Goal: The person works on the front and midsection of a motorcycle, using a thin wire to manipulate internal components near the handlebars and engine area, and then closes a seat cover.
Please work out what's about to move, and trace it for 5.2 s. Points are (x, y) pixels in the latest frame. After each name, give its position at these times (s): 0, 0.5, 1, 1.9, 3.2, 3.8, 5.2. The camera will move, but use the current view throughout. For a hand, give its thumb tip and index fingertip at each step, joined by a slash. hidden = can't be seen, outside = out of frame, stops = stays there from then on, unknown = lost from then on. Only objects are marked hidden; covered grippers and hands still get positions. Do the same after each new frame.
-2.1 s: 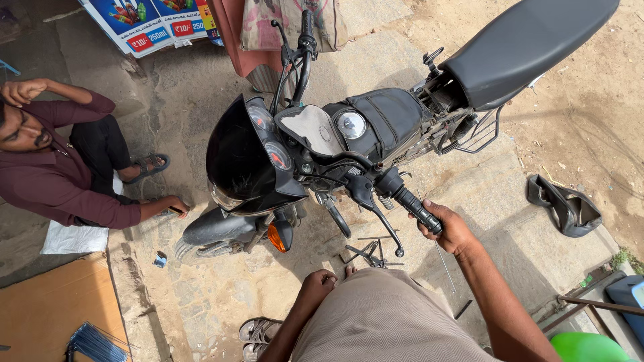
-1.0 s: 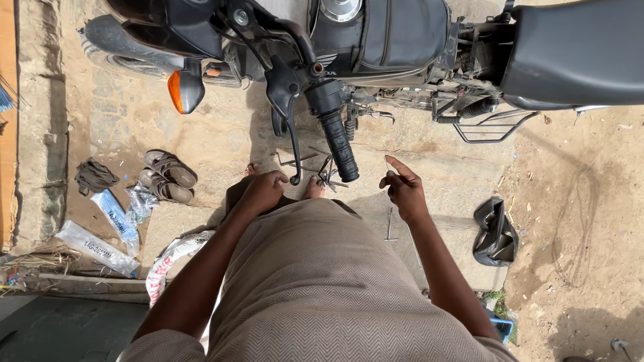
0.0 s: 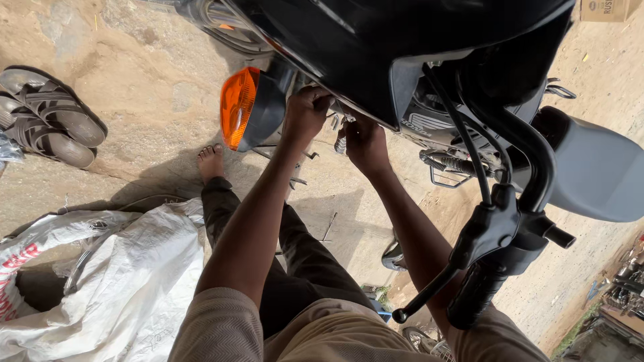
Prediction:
thin metal wire: (359, 180) (363, 135) (358, 138) hidden (318, 171) (333, 162) (325, 161)
left hand: (331, 102)/(331, 99) (335, 91)/(344, 96) (333, 110)/(340, 106) (323, 90)/(324, 86) (330, 100)/(325, 85) (323, 96)/(325, 86) (323, 97)/(325, 88)
right hand: (347, 125)/(342, 103) (363, 138)/(357, 118) (361, 140)/(355, 122) (345, 108)/(338, 92) (327, 111)/(322, 110) (332, 107)/(328, 109) (338, 113)/(333, 117)

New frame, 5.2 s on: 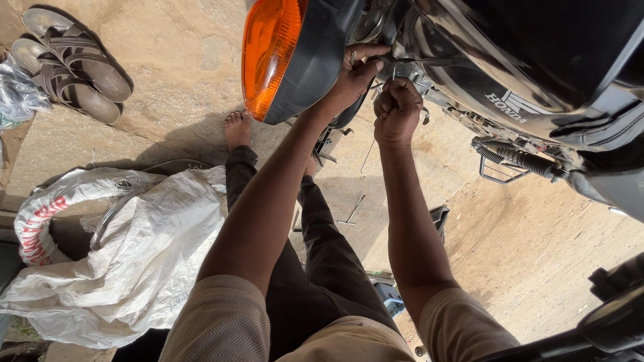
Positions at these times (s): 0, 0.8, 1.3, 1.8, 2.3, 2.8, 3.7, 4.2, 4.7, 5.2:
thin metal wire: (373, 141) (363, 140) (358, 129) (363, 138) (361, 134) (359, 131) (370, 133) (383, 160) (393, 181) hidden
left hand: (382, 59)/(387, 46) (385, 59)/(393, 52) (382, 64)/(389, 56) (384, 65)/(390, 60) (363, 59)/(362, 60) (375, 56)/(381, 48) (353, 70)/(349, 62) (355, 76)/(352, 65) (356, 67)/(354, 67) (364, 55)/(361, 48)
right hand: (399, 81)/(392, 86) (400, 62)/(397, 70) (392, 60)/(388, 66) (394, 64)/(395, 72) (379, 57)/(386, 64) (385, 54)/(385, 67) (385, 87)/(396, 103) (409, 108)/(409, 113) (390, 104)/(396, 103) (387, 94)/(380, 104)

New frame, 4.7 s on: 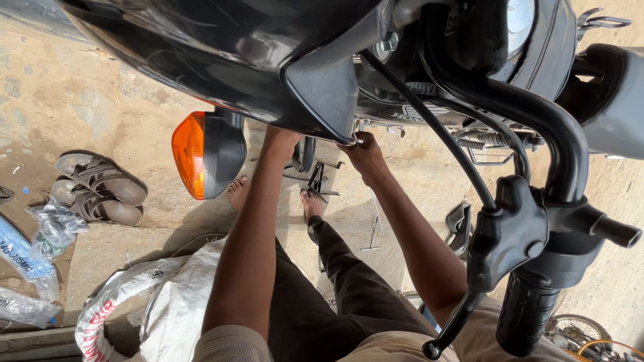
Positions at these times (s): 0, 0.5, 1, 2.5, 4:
left hand: (309, 119)/(307, 119) (309, 108)/(305, 104) (314, 113)/(308, 107) (305, 112)/(303, 112) (316, 121)/(312, 111)
right hand: (345, 139)/(352, 136) (339, 132)/(336, 142) (336, 124)/(334, 123) (338, 129)/(330, 133) (349, 126)/(348, 130)

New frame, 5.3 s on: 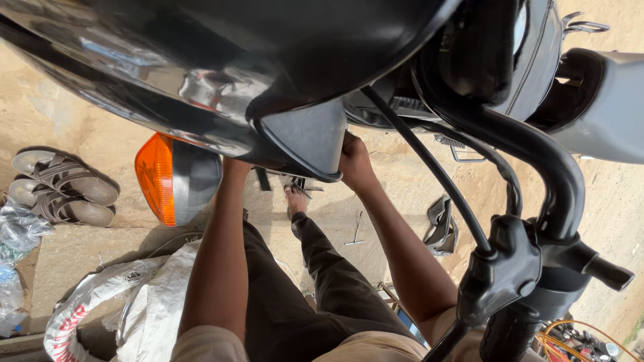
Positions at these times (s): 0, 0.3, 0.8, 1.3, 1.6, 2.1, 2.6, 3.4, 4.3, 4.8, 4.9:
thin metal wire: hidden hidden hidden hidden (436, 338) (496, 308) (588, 227) outside outside outside outside
left hand: (254, 121)/(254, 118) (286, 121)/(282, 115) (271, 134)/(267, 128) (198, 198)/(185, 190) (231, 304)/(220, 312) (410, 198)/(410, 188) (516, 157)/(515, 154) (553, 132)/(550, 128) (608, 139)/(599, 136) (634, 24)/(622, 16) (624, 16)/(611, 8)
right hand: (315, 154)/(314, 150) (325, 132)/(321, 133) (313, 140)/(312, 133) (385, 241)/(391, 248) (452, 282)/(440, 285) (537, 285)/(531, 280) (589, 253)/(591, 249) outside outside outside outside

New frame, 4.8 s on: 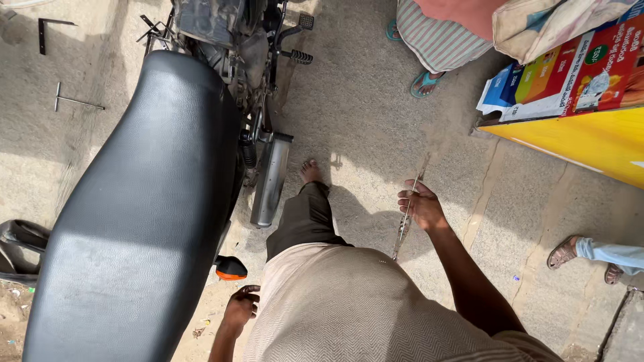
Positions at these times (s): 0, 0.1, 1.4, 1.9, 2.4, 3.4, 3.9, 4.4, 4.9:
thin metal wire: (406, 213) (410, 199) outside hidden hidden outside hidden hidden hidden
left hand: (249, 300)/(259, 287) (256, 273)/(265, 260) outside outside outside outside outside outside outside
right hand: (408, 196)/(405, 184) (413, 173)/(409, 163) outside outside unknown

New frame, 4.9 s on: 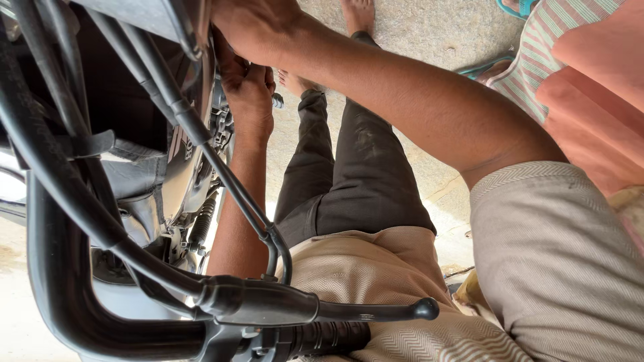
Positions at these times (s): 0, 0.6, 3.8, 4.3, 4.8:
left hand: (262, 56)/(232, 21) (248, 38)/(246, 34) (224, 22)/(241, 21) (235, 26)/(242, 41) (226, 24)/(231, 28)
right hand: (228, 21)/(227, 10) (240, 19)/outside (235, 3)/(239, 14) (313, 26)/(312, 20) unknown

